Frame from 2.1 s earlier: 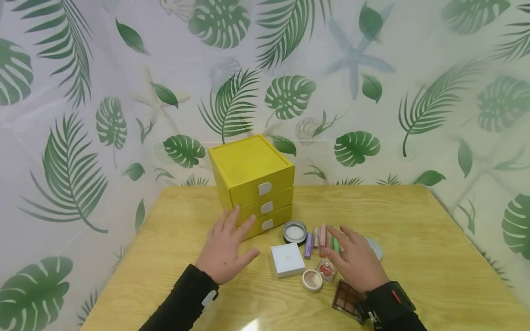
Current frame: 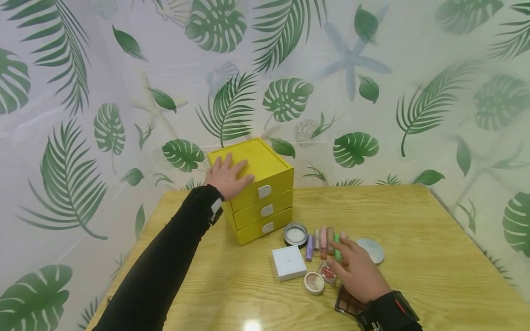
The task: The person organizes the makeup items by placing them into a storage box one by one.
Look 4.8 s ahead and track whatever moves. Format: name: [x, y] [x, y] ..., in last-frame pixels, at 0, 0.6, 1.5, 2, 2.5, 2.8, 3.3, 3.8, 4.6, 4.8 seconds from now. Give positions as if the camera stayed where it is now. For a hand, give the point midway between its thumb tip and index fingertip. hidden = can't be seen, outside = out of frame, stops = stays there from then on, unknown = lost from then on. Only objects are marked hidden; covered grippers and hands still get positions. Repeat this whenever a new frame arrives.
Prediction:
top yellow drawer: [263, 190] [263, 190] [263, 190] [256, 193] [259, 195] [262, 198] [269, 203] stops
right hand: [331, 242] [319, 239] [270, 195] [267, 192] [272, 197] [275, 202] [282, 216] [285, 223] [294, 227] [295, 236]

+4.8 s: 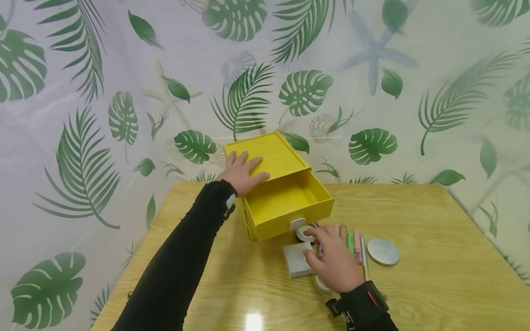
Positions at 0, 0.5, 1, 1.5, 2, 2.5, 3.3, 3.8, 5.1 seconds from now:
white square box: [298, 259] [294, 260] [292, 260] [295, 266] [301, 255] [291, 220] [262, 202] [260, 205] [269, 207]
right hand: [309, 235] [295, 250] [294, 252] [295, 256] [303, 247] [292, 217] [266, 198] [262, 202] [279, 187]

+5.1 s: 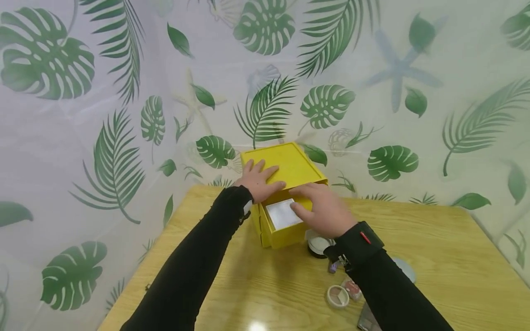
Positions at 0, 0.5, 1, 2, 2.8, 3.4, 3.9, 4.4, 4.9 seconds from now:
round black powder jar with clear lid: [319, 245] [319, 245] [319, 245] [315, 246] [318, 243] [353, 221] [352, 200] [332, 192] [317, 197]
right hand: [296, 196] [339, 181] [338, 211] [319, 238] [322, 235] [344, 213] [356, 194] [335, 190] [320, 196]

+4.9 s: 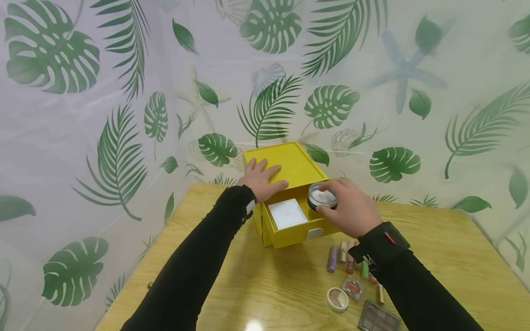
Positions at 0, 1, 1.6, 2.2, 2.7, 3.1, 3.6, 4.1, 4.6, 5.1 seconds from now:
round black powder jar with clear lid: [322, 197] [311, 206] [303, 204] [297, 201] [296, 199] [300, 199] stops
right hand: [323, 196] [314, 204] [305, 199] [301, 196] [299, 194] [309, 193] [339, 196] [375, 220] [387, 257] [386, 269]

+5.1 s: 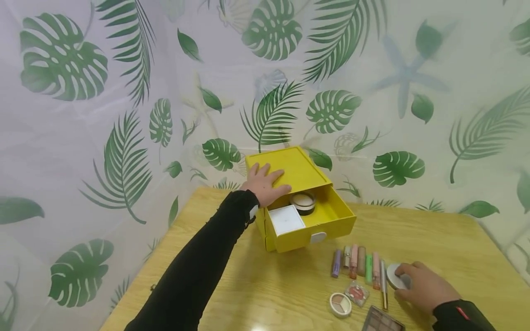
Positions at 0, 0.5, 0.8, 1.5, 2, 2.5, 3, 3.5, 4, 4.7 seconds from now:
flat round silver compact: [400, 277] [397, 275] [400, 269] [377, 215] [338, 209] [321, 215] [312, 214] [309, 211] [311, 213] [308, 208]
right hand: [390, 274] [390, 270] [391, 262] [370, 216] [336, 210] [322, 212] [316, 211] [314, 211] [321, 213] [324, 207]

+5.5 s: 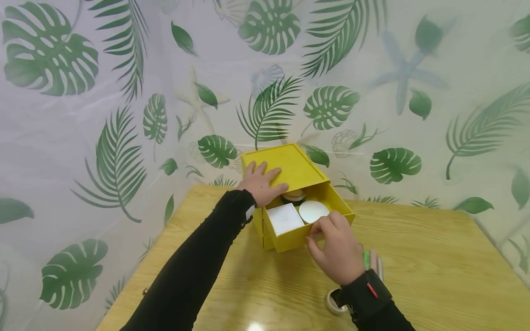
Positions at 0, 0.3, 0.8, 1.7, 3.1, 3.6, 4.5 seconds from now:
top yellow drawer: [307, 218] [305, 216] [299, 207] [289, 200] [296, 200] stops
right hand: [316, 230] [316, 225] [308, 214] [298, 200] [307, 201] [300, 219] [306, 229]

